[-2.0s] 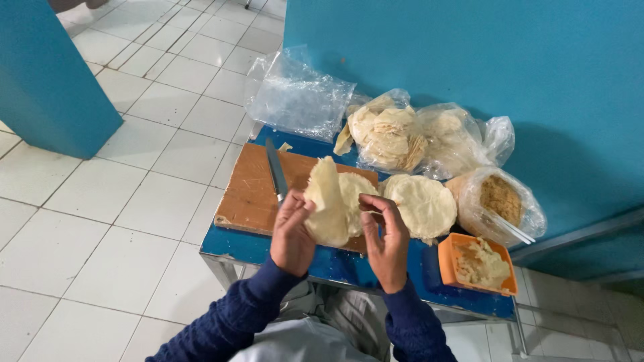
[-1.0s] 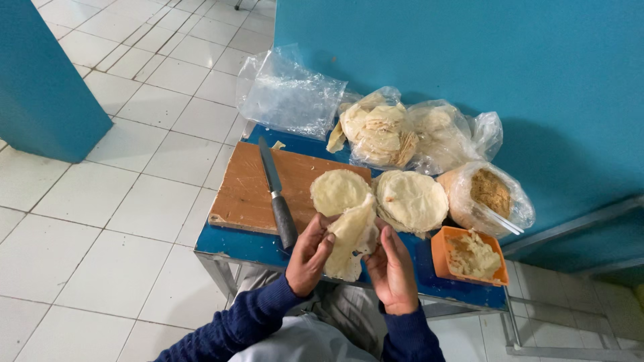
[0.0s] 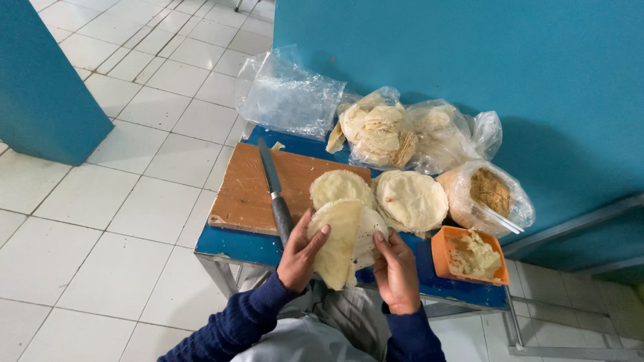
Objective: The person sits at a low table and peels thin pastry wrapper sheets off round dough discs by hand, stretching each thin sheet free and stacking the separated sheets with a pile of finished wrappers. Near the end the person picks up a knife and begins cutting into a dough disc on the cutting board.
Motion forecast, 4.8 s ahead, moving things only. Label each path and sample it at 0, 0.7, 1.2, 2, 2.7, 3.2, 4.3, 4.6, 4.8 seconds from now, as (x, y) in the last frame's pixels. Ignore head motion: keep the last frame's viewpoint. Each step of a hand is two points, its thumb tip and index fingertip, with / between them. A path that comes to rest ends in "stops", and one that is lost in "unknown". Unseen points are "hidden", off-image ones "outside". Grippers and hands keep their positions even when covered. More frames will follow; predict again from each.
thin round pastry wrapper bunch: (342, 241) (277, 205) (252, 193) (358, 225) (355, 238) (362, 250) (349, 248) (343, 250) (348, 246)
single thin pastry sheet: hidden (401, 227) (342, 195) stops
left hand: (327, 228)/(330, 207) (250, 191)/(254, 176) (225, 186)/(230, 168) (350, 228)/(350, 228) (328, 234)/(342, 211) (348, 264)/(346, 256) (331, 241)/(339, 220) (320, 224)/(325, 220) (328, 232)/(334, 215)
right hand: (379, 234)/(375, 222) (429, 217)/(423, 211) (342, 217)/(335, 205) (360, 245)/(373, 221) (399, 240)/(389, 233) (370, 235)/(377, 229) (367, 240)/(371, 226) (374, 250)/(362, 235) (377, 244)/(373, 239)

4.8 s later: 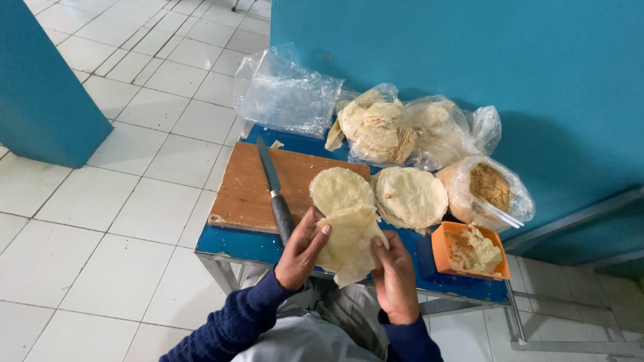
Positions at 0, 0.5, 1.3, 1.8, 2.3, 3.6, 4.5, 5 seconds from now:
thin round pastry wrapper bunch: (348, 243) (344, 258) (332, 248) (259, 203) (265, 198) (351, 241) (349, 247) (295, 208)
single thin pastry sheet: hidden hidden hidden (418, 200) (342, 193) stops
left hand: (328, 230)/(334, 212) (350, 246)/(351, 235) (322, 227)/(327, 212) (243, 191)/(248, 172) (243, 188)/(258, 176) (346, 240)/(348, 241) (336, 234)/(339, 214) (271, 202)/(275, 185)
right hand: (378, 240)/(373, 236) (355, 252)/(368, 232) (388, 249)/(378, 235) (431, 192)/(428, 187) (349, 220)/(337, 202) (382, 241)/(373, 242) (391, 248)/(383, 238) (427, 249)/(418, 238)

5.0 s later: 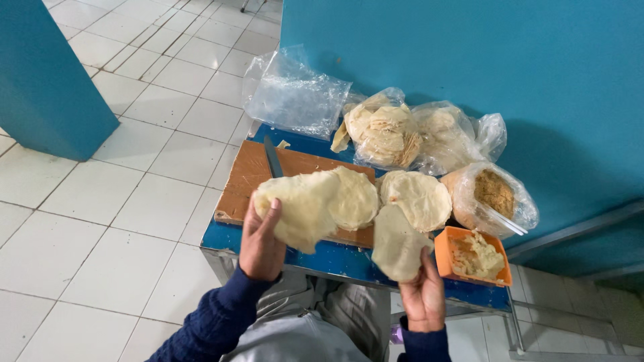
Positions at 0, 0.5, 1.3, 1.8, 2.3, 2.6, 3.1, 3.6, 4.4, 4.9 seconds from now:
thin round pastry wrapper bunch: (299, 208) (260, 184) (345, 199) (344, 207) (349, 239) (348, 245) (352, 241) (348, 244) (308, 230) (263, 198)
single thin pastry sheet: (399, 244) (349, 193) (349, 193) (349, 192) (349, 192) (349, 192) (349, 192) (349, 192) (349, 192) hidden
single thin pastry sheet: hidden hidden hidden hidden hidden hidden hidden hidden (385, 246) (348, 193)
left hand: (276, 201)/(280, 184) (240, 188)/(248, 167) (319, 205)/(344, 202) (343, 229)/(350, 206) (344, 230)/(344, 228) (344, 232)/(349, 229) (342, 232)/(346, 224) (321, 227)/(321, 228) (285, 203)/(288, 204) (248, 185)/(251, 174)
right hand: (429, 254)/(419, 243) (348, 208)/(342, 197) (346, 224)/(344, 208) (344, 228)/(352, 222) (360, 239)/(358, 237) (359, 242)/(356, 240) (387, 242)/(370, 231) (392, 241)/(384, 233) (424, 247)/(410, 235) (348, 211)/(341, 195)

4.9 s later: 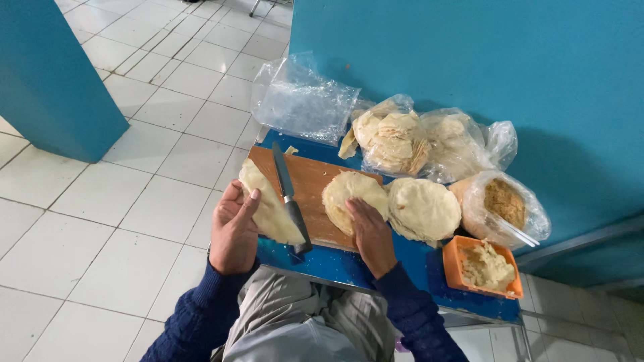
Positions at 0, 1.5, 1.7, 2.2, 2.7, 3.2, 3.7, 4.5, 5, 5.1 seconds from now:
thin round pastry wrapper bunch: (270, 204) (357, 267) (358, 270) (362, 271) (358, 272) stops
left hand: (255, 191)/(259, 179) (365, 269)/(361, 269) (368, 279)/(362, 276) (369, 291)/(365, 286) (361, 268)/(359, 269) stops
right hand: (354, 217)/(348, 201) (376, 262)/(369, 262) (375, 264)/(372, 260) (375, 263)/(375, 268) (373, 263)/(367, 268) (373, 268)/(370, 259) (367, 273)/(373, 256) (373, 271)/(375, 257) (367, 272)/(371, 269) (366, 273)/(369, 267)

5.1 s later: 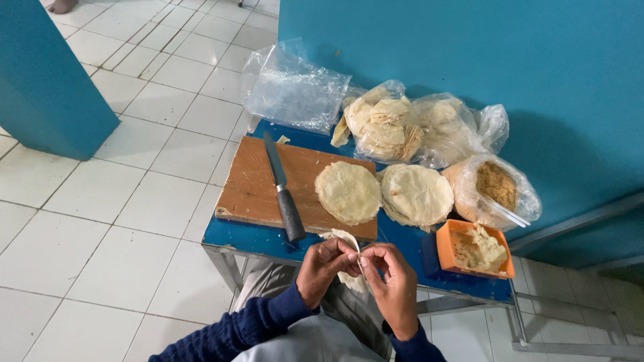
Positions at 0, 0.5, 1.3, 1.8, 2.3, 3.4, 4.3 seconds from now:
thin round pastry wrapper bunch: (350, 259) (353, 264) (365, 256) (356, 260) (364, 252) (315, 225) (308, 157)
single thin pastry sheet: hidden hidden hidden hidden hidden (402, 224) (352, 191)
left hand: (353, 254)/(355, 258) (351, 251)/(351, 253) (345, 240)/(346, 242) (368, 242)/(353, 232) (357, 241)/(354, 239) (296, 200)/(290, 198) (318, 150)/(319, 143)
right hand: (362, 259)/(365, 254) (378, 252)/(375, 252) (385, 242)/(386, 232) (376, 243)/(374, 246) (375, 250)/(372, 232) (443, 219)/(436, 210) (349, 207)/(345, 183)

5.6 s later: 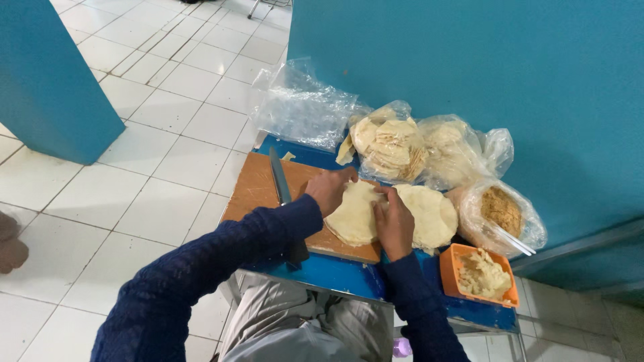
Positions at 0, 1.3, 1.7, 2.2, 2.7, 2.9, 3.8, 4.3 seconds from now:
stack of round pastry wrappers: (428, 215) (452, 197) (407, 263) (406, 256) (388, 270) (382, 271) (392, 260) (366, 239)
left hand: (348, 183)/(358, 175) (381, 231)/(381, 190) (401, 251)/(395, 237) (404, 291)/(399, 264) (377, 269)/(370, 266) (377, 274)/(367, 250) (376, 263)/(374, 254) (338, 227)/(341, 219)
right hand: (372, 201)/(378, 187) (471, 199)/(475, 189) (426, 247)/(415, 228) (403, 265)/(411, 256) (396, 278)/(390, 277) (399, 281)/(399, 282) (395, 263)/(400, 247) (406, 255)/(404, 255)

